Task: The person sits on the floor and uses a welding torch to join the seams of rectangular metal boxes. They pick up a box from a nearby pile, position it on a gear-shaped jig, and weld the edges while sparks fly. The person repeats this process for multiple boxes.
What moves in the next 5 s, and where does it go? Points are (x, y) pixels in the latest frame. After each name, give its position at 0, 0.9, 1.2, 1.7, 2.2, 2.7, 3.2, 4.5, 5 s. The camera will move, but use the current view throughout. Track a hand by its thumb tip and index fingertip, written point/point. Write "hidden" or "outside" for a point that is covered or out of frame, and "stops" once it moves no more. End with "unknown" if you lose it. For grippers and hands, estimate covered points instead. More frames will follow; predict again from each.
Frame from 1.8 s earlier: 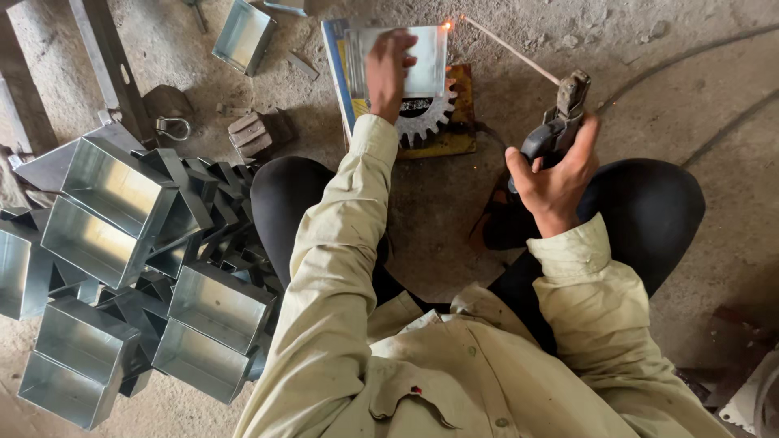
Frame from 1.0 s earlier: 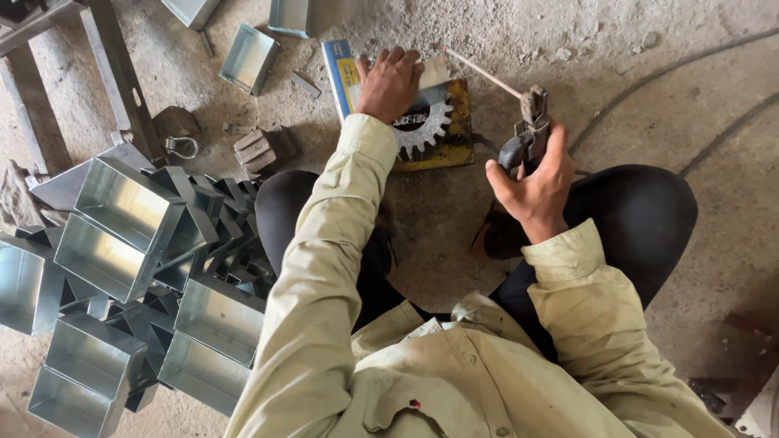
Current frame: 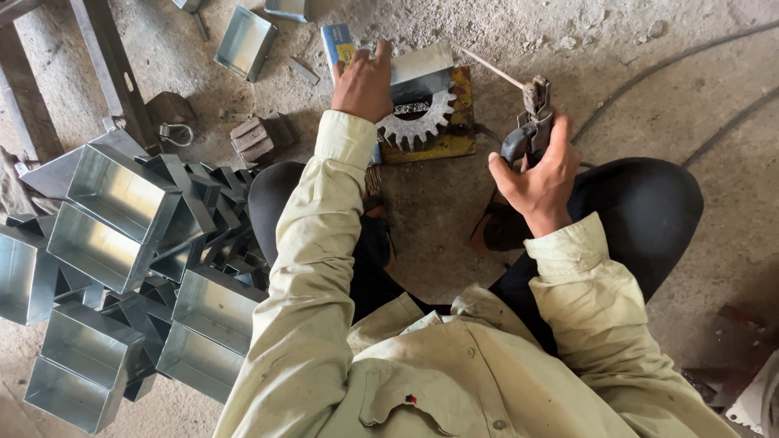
welding electrode holder with rod: (528, 128) (532, 126) (532, 125) (545, 123) (538, 130) (532, 134) (532, 131) (563, 128) (546, 153)
rectangular sheet-metal box: (414, 73) (419, 75) (418, 71) (418, 71) (401, 54) (401, 49) (408, 52) (354, 67) hidden
left hand: (377, 85)/(382, 52) (383, 73)/(385, 38) (383, 88)/(383, 37) (412, 84)/(396, 48) (392, 42)/(392, 47) (392, 45)/(399, 50) (397, 48)/(400, 52) (342, 34)/(343, 38) (168, 149)/(146, 131)
right hand: (493, 149)/(536, 116) (497, 147)/(540, 112) (499, 145)/(542, 109) (503, 146)/(549, 120) (498, 151)/(543, 118) (497, 162)/(539, 122) (500, 159)/(540, 117) (514, 150)/(565, 125) (520, 175)/(556, 138)

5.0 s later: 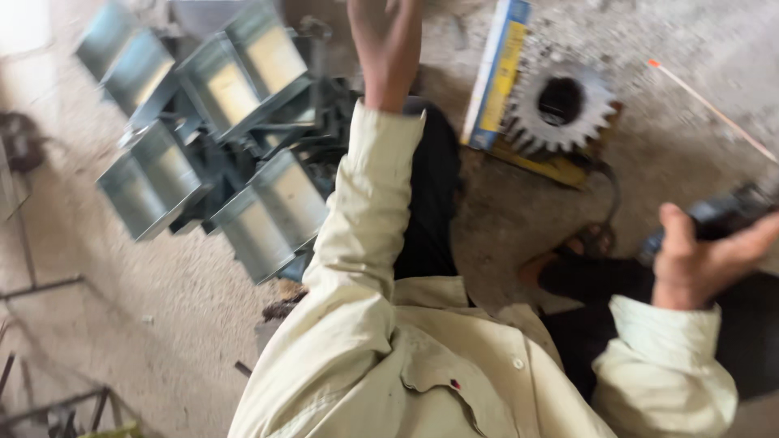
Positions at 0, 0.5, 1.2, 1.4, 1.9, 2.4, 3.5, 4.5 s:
welding electrode holder with rod: (724, 217) (695, 255) outside outside (764, 196) (773, 191) (777, 188) outside
rectangular sheet-metal box: (292, 198) (298, 166) (533, 68) (597, 97) (622, 81) (623, 83) (626, 83) (664, 23)
left hand: (397, 12)/outside (324, 172)/(302, 168) (535, 122)/(532, 54) (590, 115)/(623, 62) (608, 80)/(655, 44) (606, 86)/(629, 52) (609, 79)/(615, 65) (648, 45)/(645, 21)
right hand: (677, 223)/(746, 207) (680, 219)/(704, 218) (711, 221)/outside (714, 221)/outside (697, 196)/outside (708, 193)/outside (715, 193)/outside (733, 192)/outside

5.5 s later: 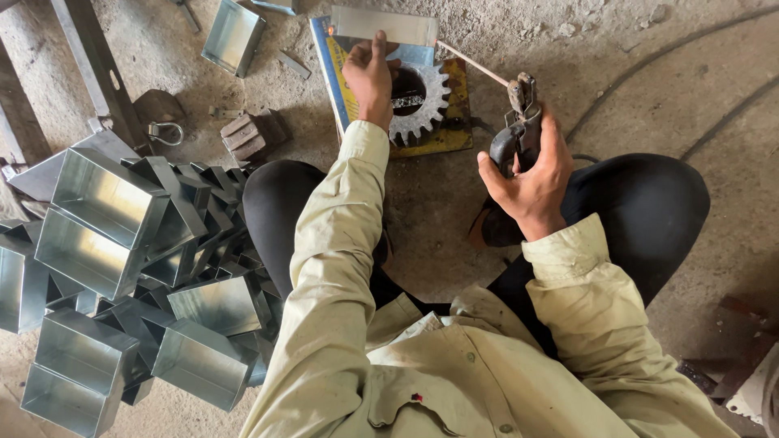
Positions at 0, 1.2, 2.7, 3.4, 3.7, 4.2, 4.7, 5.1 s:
welding electrode holder with rod: (519, 127) (534, 119) (515, 127) (514, 126) (513, 123) (520, 119) (539, 117) (531, 121)
rectangular sheet-metal box: (387, 39) (385, 35) (386, 75) (386, 75) (386, 75) (386, 75) (403, 73) (389, 38)
left hand: (380, 35)/(385, 46) (382, 31)/(386, 44) (354, 31)/(364, 7) (284, 10)/(278, 14) (303, 20)/(277, 12) (289, 13)/(276, 10) (397, 76)/(389, 52) (381, 31)/(374, 32)

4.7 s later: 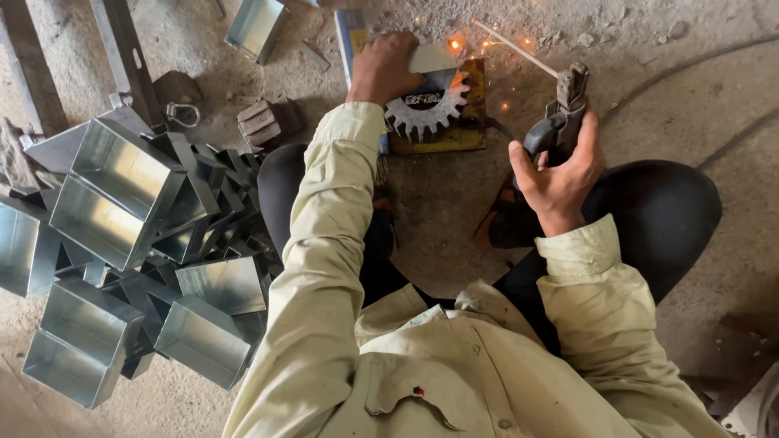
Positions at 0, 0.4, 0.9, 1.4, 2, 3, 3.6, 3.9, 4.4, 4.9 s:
welding electrode holder with rod: (561, 117) (554, 120) (533, 134) (532, 133) (532, 132) (540, 127) (566, 123) (565, 133) (555, 134) (559, 127)
rectangular sheet-metal box: (426, 68) (413, 33) (419, 33) (419, 34) (420, 35) hidden (414, 40) outside outside outside
rectangular sheet-metal box: (203, 342) (203, 342) (203, 342) (203, 342) (203, 342) (203, 342) (203, 342) (203, 342) (203, 342) (187, 279)
left hand: (419, 72)/(413, 48) (406, 26)/(399, 27) (407, 25)/(406, 30) (409, 28)/(408, 32) (408, 28)/(408, 34) (410, 29)/(410, 36) (395, 27)/(405, 39) outside (205, 249)/(164, 256) (213, 297)/(180, 294)
right hand: (514, 140)/(567, 105) (509, 143)/(565, 98) (500, 157)/(550, 105) (499, 157)/(551, 104) (500, 155)/(548, 109) (506, 152)/(556, 103) (521, 145)/(574, 105) (522, 153)/(571, 116) (515, 158)/(557, 121) (518, 148)/(561, 112)

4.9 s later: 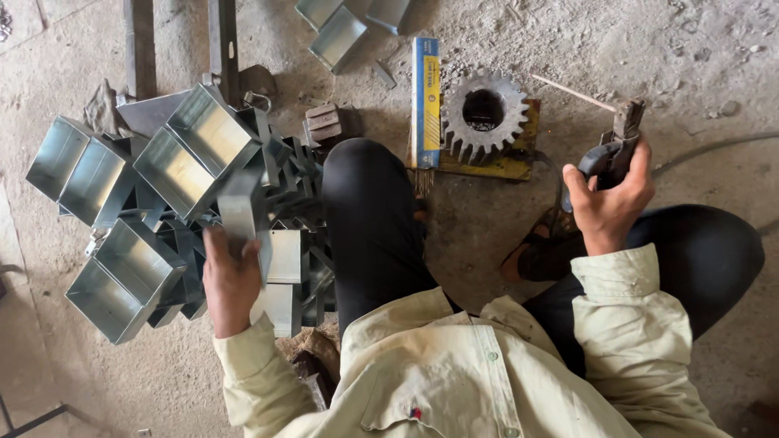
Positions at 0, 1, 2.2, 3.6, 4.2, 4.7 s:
welding electrode holder with rod: (611, 151) (600, 150) (602, 144) (613, 146) (594, 147) (596, 143)
rectangular sheet-metal box: (243, 219) (508, 88) (502, 77) (504, 48) (496, 62) (496, 62)
left hand: (261, 241)/(233, 232) (491, 105)/(510, 61) (450, 4)/outside (491, 46)/(484, 39) (487, 62)/(486, 71) (485, 63)/(484, 69)
right hand: (569, 164)/(615, 138) (560, 164)/(624, 129) (566, 160)/(615, 129) (570, 159)/(633, 128) (558, 163)/(616, 126) (560, 159)/(616, 127)

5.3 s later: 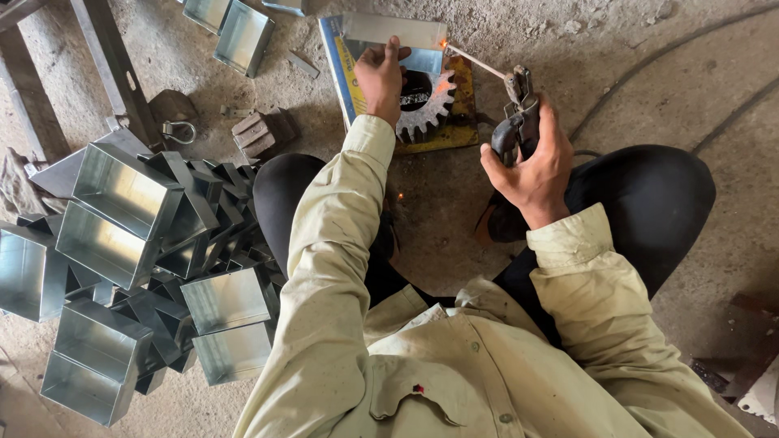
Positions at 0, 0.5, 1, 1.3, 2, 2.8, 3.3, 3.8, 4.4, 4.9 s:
welding electrode holder with rod: (517, 119) (515, 113) (532, 113) (533, 110) (529, 116) (518, 112) (518, 112) (540, 112) (515, 129) (510, 130)
rectangular sheet-metal box: (396, 44) (392, 46) (393, 44) (394, 47) (412, 69) (395, 80) (395, 80) (411, 53) (391, 46) (394, 46)
left hand: (393, 39)/(397, 49) (393, 44)/(399, 37) (390, 36)/(395, 46) (390, 35)/(393, 42) (403, 45)/(408, 53) outside outside (408, 67)/(395, 39) (385, 37)/(381, 48) (384, 43)/(385, 47)
right hand: (485, 144)/(535, 91) (488, 140)/(529, 89) (489, 136)/(543, 91) (494, 136)/(543, 99) (492, 138)/(540, 92) (486, 141)/(532, 88) (487, 137)/(531, 92) (499, 136)/(547, 94) (483, 152)/(530, 100) (483, 155)/(524, 102)

